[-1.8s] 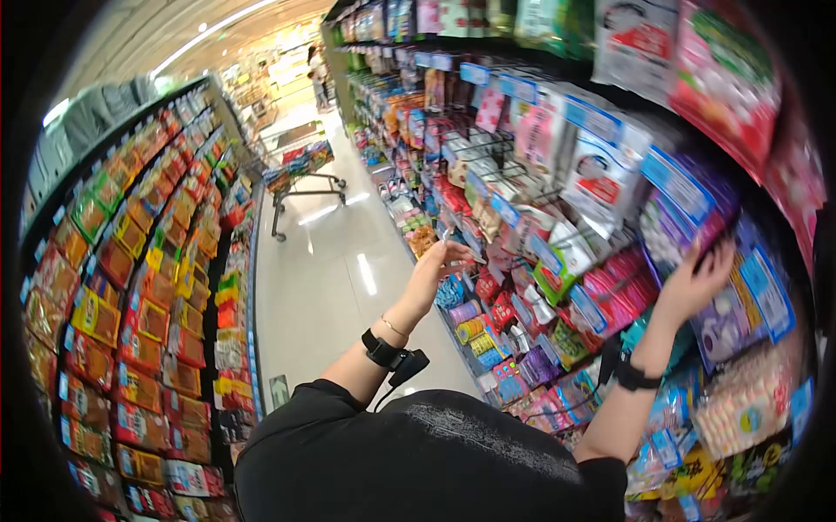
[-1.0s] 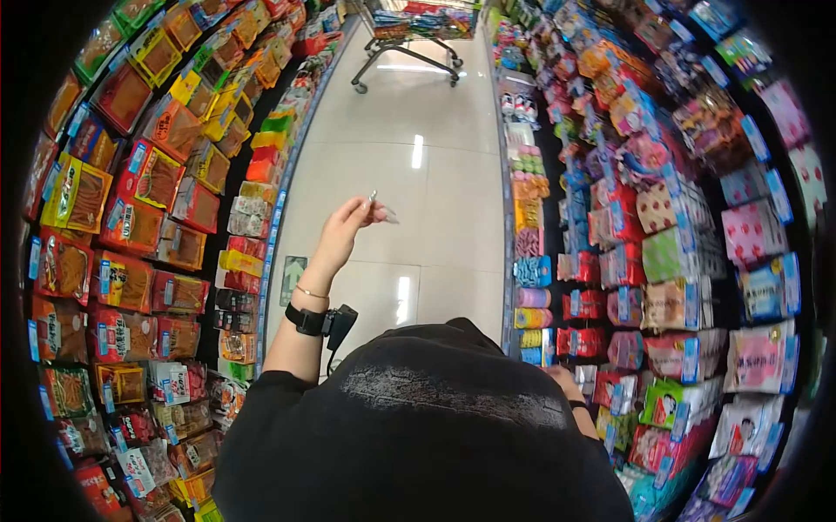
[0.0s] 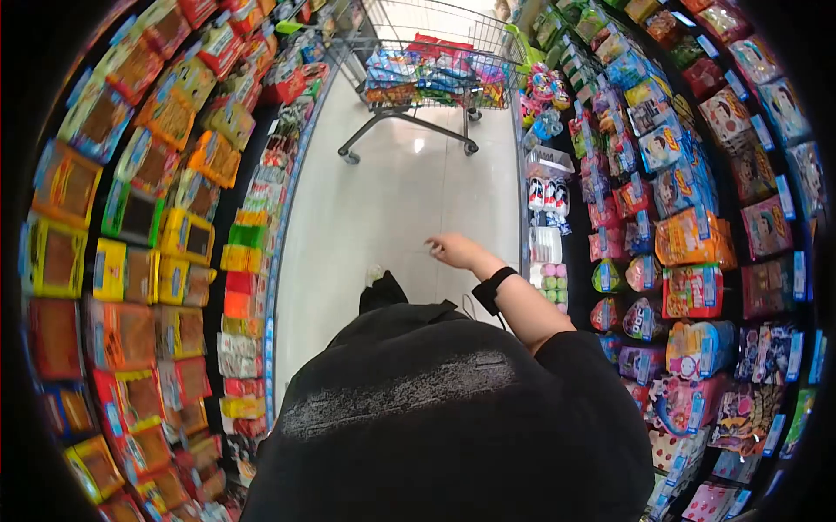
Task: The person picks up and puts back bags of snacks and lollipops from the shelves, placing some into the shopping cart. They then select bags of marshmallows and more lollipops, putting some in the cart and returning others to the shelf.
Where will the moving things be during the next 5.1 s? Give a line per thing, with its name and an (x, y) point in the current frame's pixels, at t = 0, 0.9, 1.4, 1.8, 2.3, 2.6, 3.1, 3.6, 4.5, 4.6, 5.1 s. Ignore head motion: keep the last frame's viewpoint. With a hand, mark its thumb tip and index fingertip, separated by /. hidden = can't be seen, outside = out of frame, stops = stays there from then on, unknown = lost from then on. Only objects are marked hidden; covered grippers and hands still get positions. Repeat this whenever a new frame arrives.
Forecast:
purple marshmallow bag: (451, 73) (451, 73) (475, 70) (479, 69) (396, 43) (376, 36) (319, 77) (323, 100) (352, 29) (374, 18) (484, 40)
light blue lollipop bag: (389, 65) (389, 65) (389, 65) (389, 65) (389, 65) (389, 65) (389, 65) (389, 66) outside outside (460, 21)
left hand: (282, 387)/(279, 383) (388, 36)/(385, 31) (388, 37)/(388, 34) (386, 41)/(384, 40) (400, 3)/(410, 17) (368, 16)/(378, 21) (317, 29)/(324, 37) (324, 45)/(327, 53) (361, 2)/(365, 6) outside/(385, 0) (475, 30)/(496, 16)
right hand: (441, 250)/(435, 239) (519, 11)/(517, 12) (481, 66)/(488, 59) (482, 62)/(478, 54) (407, 10)/(406, 10) (381, 9)/(373, 4) (432, 22)/(430, 26) (403, 67)/(411, 80) outside outside (477, 39)/(480, 54)

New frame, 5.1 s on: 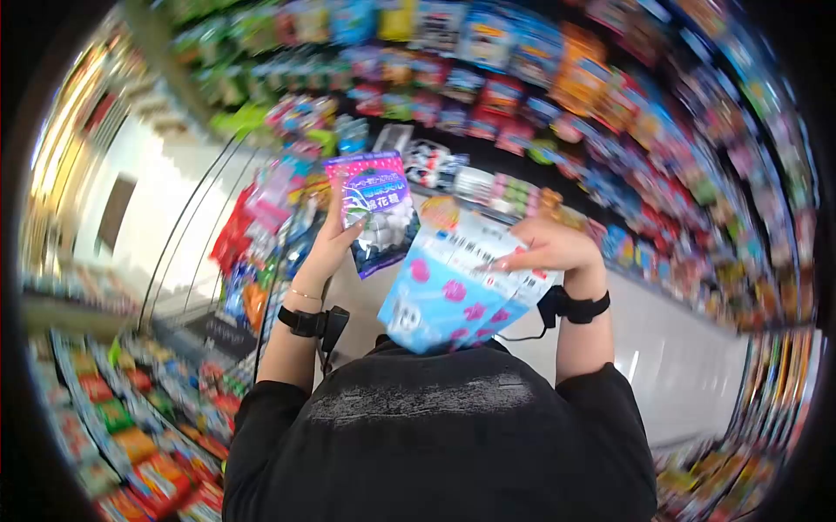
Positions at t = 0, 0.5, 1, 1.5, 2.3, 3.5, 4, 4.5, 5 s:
purple marshmallow bag: (375, 211) (679, 337) (721, 345) (742, 349) (775, 282) (779, 233) (777, 234) (778, 235) (777, 226)
light blue lollipop bag: (460, 281) (680, 374) (703, 362) (739, 332) (762, 266) (759, 322) (770, 318) stops
left hand: (366, 223)/(342, 175) (665, 344)/(660, 337) (702, 350)/(695, 355) (740, 319)/(736, 326) (760, 256)/(757, 255) (762, 319)/(761, 308) (775, 318)/(773, 307) stops
right hand: (500, 266)/(501, 264) (690, 372)/(680, 368) (712, 359)/(711, 359) (738, 346)/(736, 341) (779, 285)/(778, 281) (786, 238)/(785, 232) (785, 238)/(783, 232) (787, 238)/(785, 232) (784, 230)/(782, 225)

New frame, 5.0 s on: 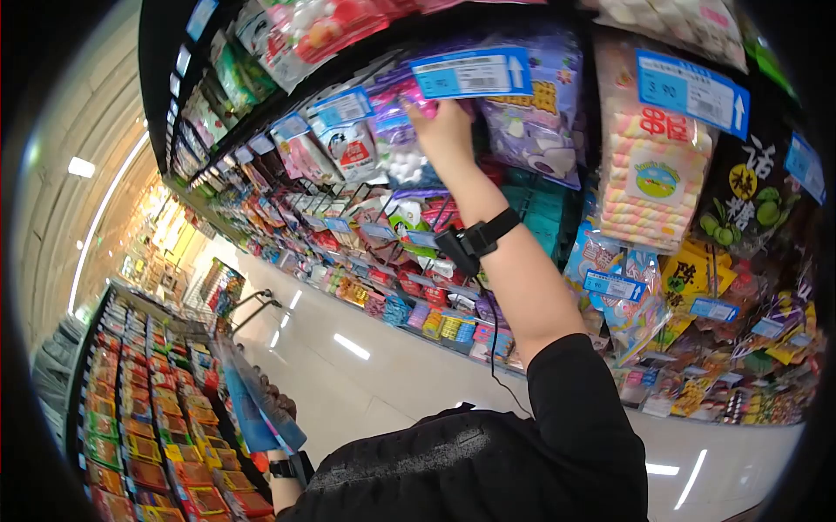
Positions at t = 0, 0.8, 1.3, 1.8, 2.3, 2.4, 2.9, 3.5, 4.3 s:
light blue lollipop bag: (257, 398) (315, 311) (280, 328) (273, 226) (258, 182) (259, 181) (259, 175) (259, 180) (250, 186)
light blue lollipop bag: hidden hidden hidden (249, 303) (241, 276) (241, 270) (238, 240) (244, 235) (252, 242)
left hand: (245, 390)/(262, 373) (278, 319)/(280, 307) (258, 333)/(260, 326) (244, 301)/(247, 297) (236, 275)/(238, 272) (237, 269)/(239, 266) (236, 239)/(238, 234) (242, 234)/(245, 228) (249, 242)/(254, 237)
right hand: (407, 107)/(428, 99) (306, 319)/(311, 313) (261, 328)/(267, 322) (254, 231)/(260, 224) (240, 187)/(245, 180) (241, 186)/(245, 180) (239, 182)/(243, 176) (240, 186)/(246, 178) (238, 188)/(250, 177)

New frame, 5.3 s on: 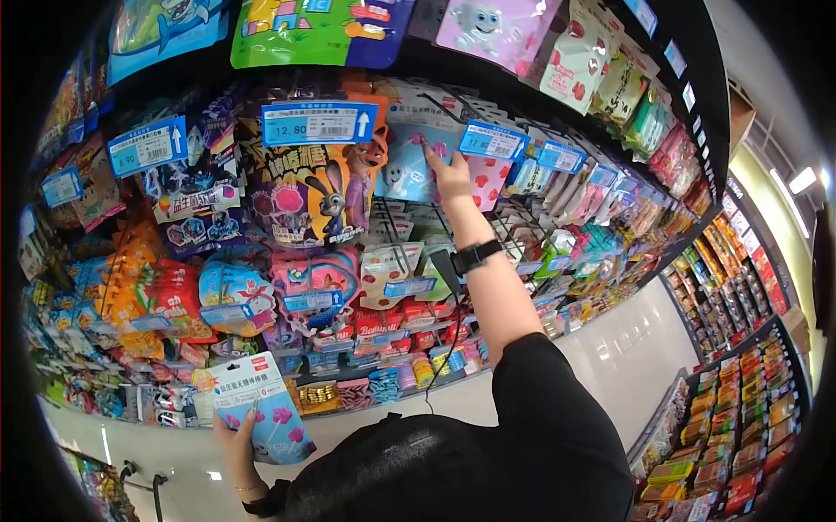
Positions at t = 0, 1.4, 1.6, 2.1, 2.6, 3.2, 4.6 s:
light blue lollipop bag: (421, 154) (402, 159) (402, 159) (402, 159) hidden hidden hidden
light blue lollipop bag: (259, 410) (404, 431) (419, 406) (435, 321) (422, 197) (431, 187) (420, 161)
left hand: (250, 414)/(228, 394) (438, 394)/(454, 404) (453, 378)/(467, 384) (422, 311)/(408, 308) (287, 365)/(299, 368) (254, 365)/(270, 373) (326, 453)/(331, 456)
right hand: (429, 151)/(436, 147) (546, 317)/(541, 307) (540, 321)/(534, 308) (459, 310)/(444, 296) (458, 173)/(452, 158) (465, 161)/(458, 152) (428, 268)/(446, 244)

